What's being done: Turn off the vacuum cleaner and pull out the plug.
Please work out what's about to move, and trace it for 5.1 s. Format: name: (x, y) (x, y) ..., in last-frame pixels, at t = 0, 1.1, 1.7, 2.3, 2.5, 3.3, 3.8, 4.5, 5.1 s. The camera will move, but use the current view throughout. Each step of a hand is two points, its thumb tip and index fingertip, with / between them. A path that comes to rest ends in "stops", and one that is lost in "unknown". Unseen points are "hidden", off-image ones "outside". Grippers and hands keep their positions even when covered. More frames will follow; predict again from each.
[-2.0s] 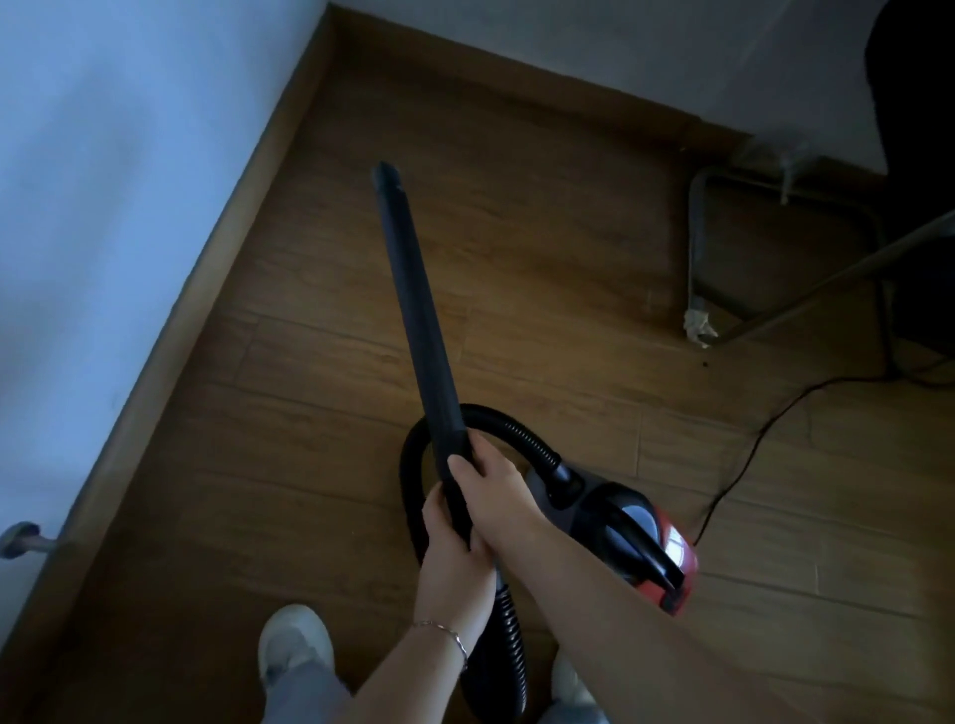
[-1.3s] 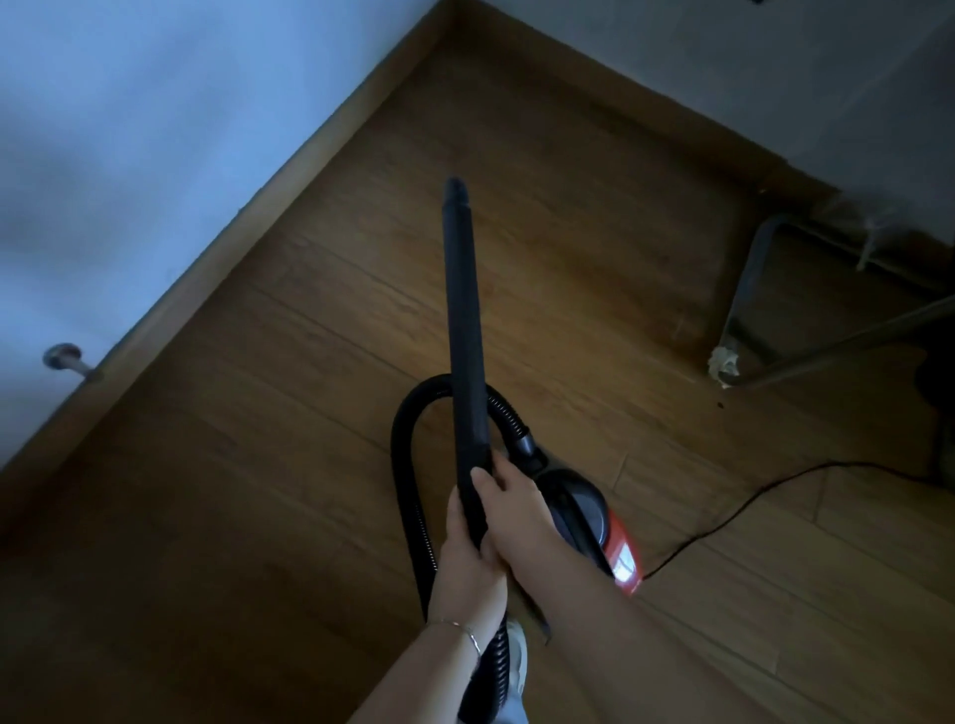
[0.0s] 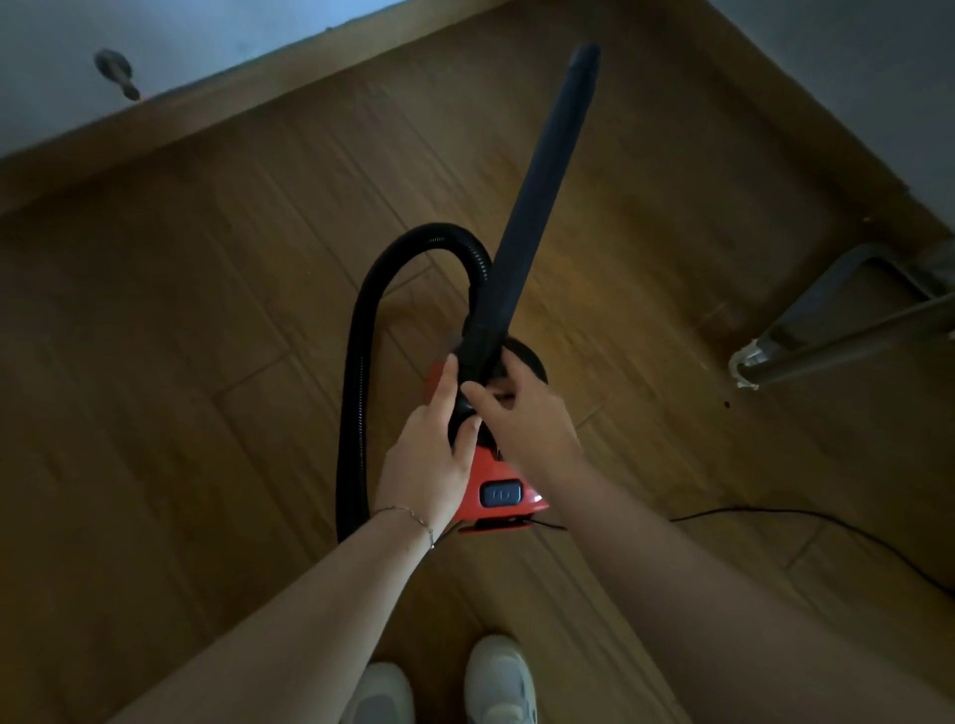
black vacuum wand with hose: (515, 261) (475, 325) (472, 324) (494, 291) (475, 275) (501, 286) (514, 295) (514, 288) (464, 318)
left hand: (473, 409)/(444, 343) (474, 448)/(441, 404) (481, 451)/(448, 409) (494, 427)/(458, 383) (493, 390)/(488, 385) (453, 360)/(452, 334) (446, 363)/(442, 313) (440, 367)/(433, 329) (449, 370)/(440, 324)
right hand: (464, 377)/(482, 339) (495, 489)/(509, 405) (498, 489)/(505, 408) (504, 429)/(495, 412) (509, 388)/(499, 388) (469, 388)/(456, 331) (472, 361)/(462, 309) (478, 352)/(470, 299) (489, 359)/(488, 308)

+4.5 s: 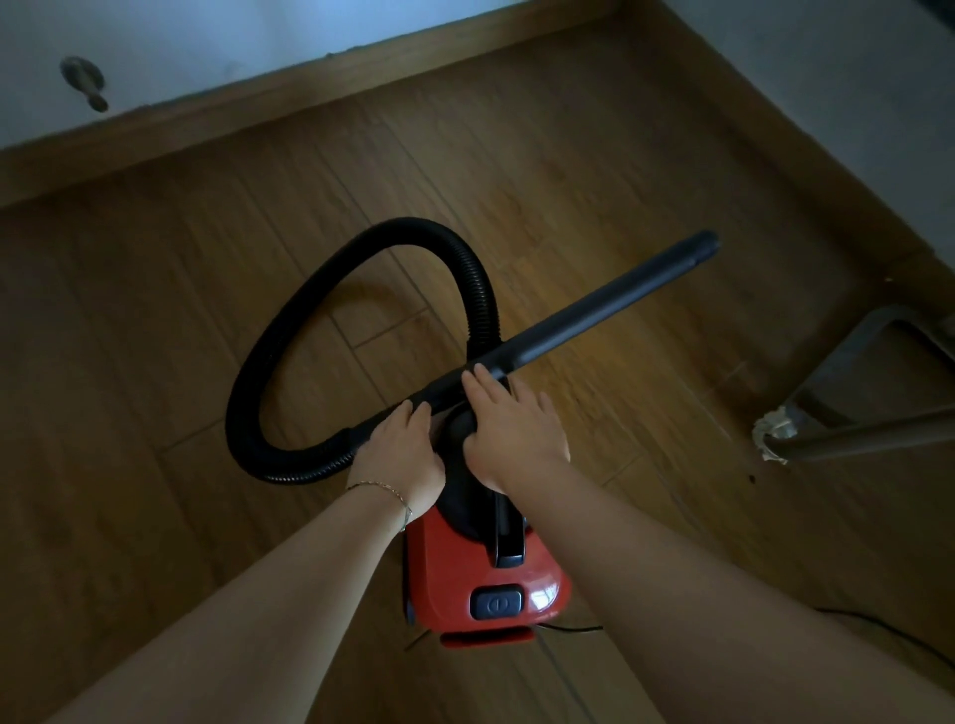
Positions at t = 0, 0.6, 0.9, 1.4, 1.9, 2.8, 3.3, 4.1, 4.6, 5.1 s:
black vacuum wand with hose: (522, 349) (462, 386) (454, 396) stops
left hand: (429, 442)/(423, 392) (440, 453)/(432, 392) (452, 480)/(448, 407) unknown
right hand: (476, 426)/(470, 359) (491, 437)/(491, 373) (486, 459)/(486, 386) unknown

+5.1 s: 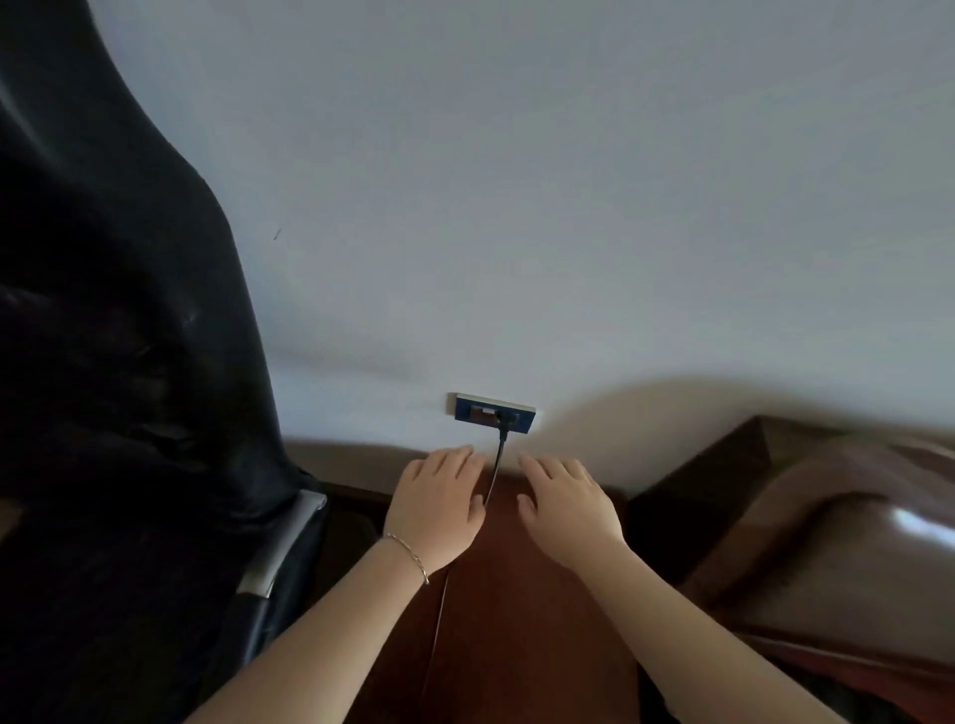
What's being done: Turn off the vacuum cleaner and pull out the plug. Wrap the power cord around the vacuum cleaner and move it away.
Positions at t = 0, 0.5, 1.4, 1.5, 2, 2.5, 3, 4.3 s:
black power cord with plug: (497, 466) (504, 449) (505, 434) (507, 433) (499, 488) (447, 471) (278, 563) outside
left hand: (482, 487)/(484, 446) (500, 461)/(494, 449) (498, 452)/(499, 440) (497, 451)/(496, 436) (482, 495)/(496, 504) (428, 508)/(451, 521) outside unknown
right hand: (518, 487)/(518, 446) (500, 428)/(497, 437) (498, 425)/(493, 434) (499, 423)/(494, 432) (481, 478)/(471, 487) (430, 499)/(411, 509) outside unknown

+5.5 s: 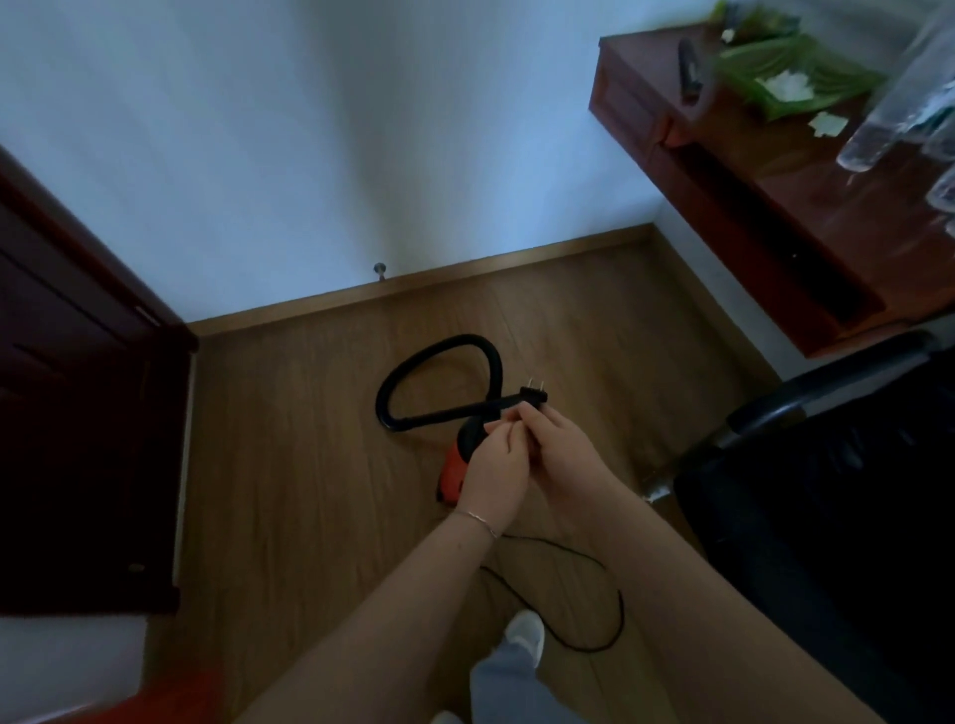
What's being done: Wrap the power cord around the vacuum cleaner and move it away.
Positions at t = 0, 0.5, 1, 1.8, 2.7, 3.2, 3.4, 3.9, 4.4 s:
black power cord with plug: (531, 400) (533, 345) (517, 403) (523, 500) (487, 518) (470, 519) (468, 521) (482, 483) (483, 512)
left hand: (518, 417)/(536, 417) (521, 356)/(540, 366) (504, 410)/(519, 419) (519, 502)/(515, 517) (435, 494)/(433, 479) unknown
right hand: (520, 407)/(499, 417) (523, 347)/(504, 353) (507, 406)/(494, 405) (498, 524)/(500, 507) (509, 520)/(502, 519) (504, 529)/(497, 528) (499, 530)/(493, 529) (524, 525)/(520, 518) (490, 517)/(483, 516)

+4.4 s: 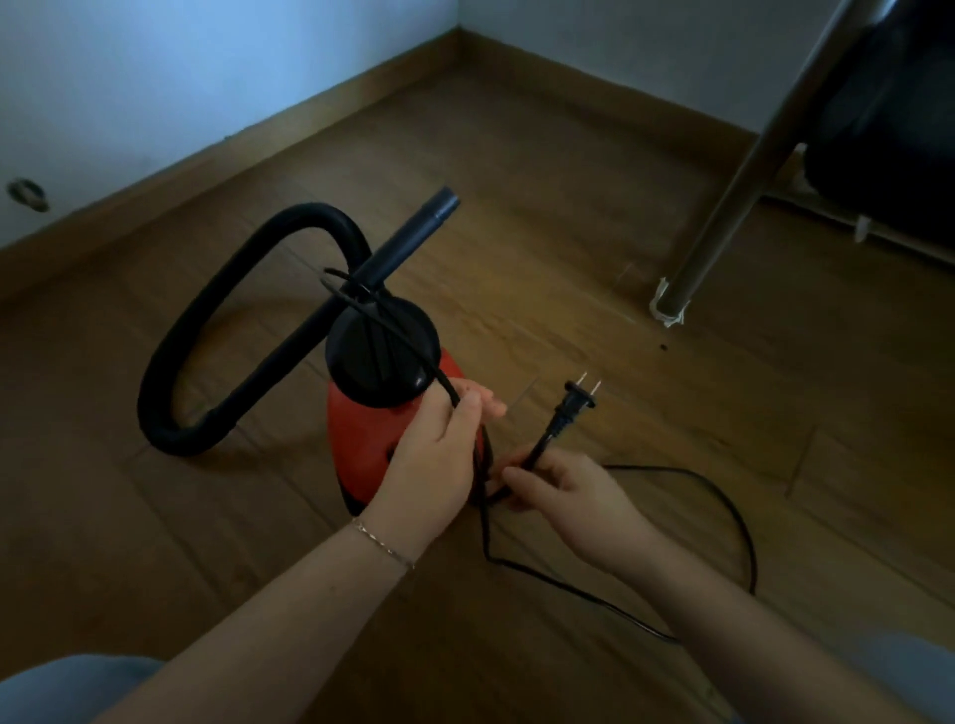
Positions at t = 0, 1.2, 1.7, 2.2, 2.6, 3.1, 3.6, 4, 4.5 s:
black power cord with plug: (480, 463) (431, 425) (470, 475) (498, 510) (524, 508) (522, 515) (554, 493) (616, 548) (599, 595)
left hand: (471, 390)/(496, 400) (413, 257)/(432, 281) unknown
right hand: (501, 466)/(485, 474) (571, 617)/(547, 572) unknown

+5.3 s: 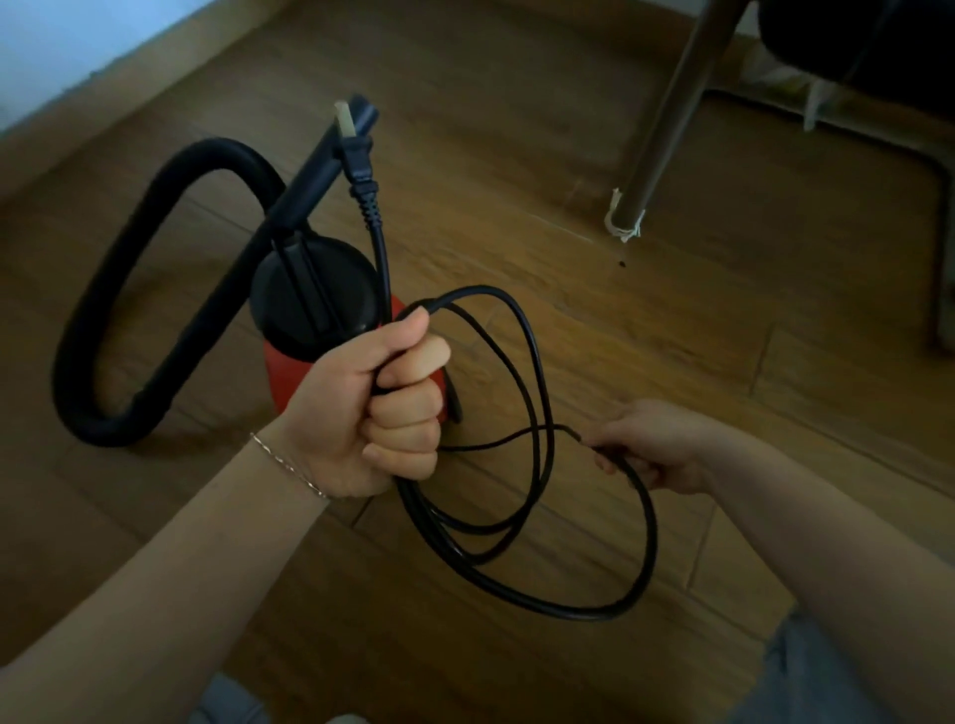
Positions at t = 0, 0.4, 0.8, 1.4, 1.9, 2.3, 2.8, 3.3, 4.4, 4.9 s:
black power cord with plug: (477, 463) (471, 482) (464, 487) (434, 429) (429, 358) (390, 329) (336, 297) (313, 302) (327, 274) (403, 299)
left hand: (462, 327)/(417, 376) (446, 332)/(402, 384) (445, 349)/(422, 408) (427, 377)/(431, 387) (423, 334)/(441, 339) (386, 297)/(407, 271) (262, 232)/(256, 203) (216, 198)/(230, 209) (164, 169)/(175, 191) (378, 272)/(370, 303)
right hand: (579, 439)/(587, 465) (546, 531)/(525, 531) (542, 538)/(504, 524) (479, 365)/(470, 366) (424, 318)/(421, 302) (376, 271)/(358, 281) (469, 267)/(451, 268) (448, 266)/(438, 274) (491, 304)/(500, 312) (469, 302)/(459, 308)

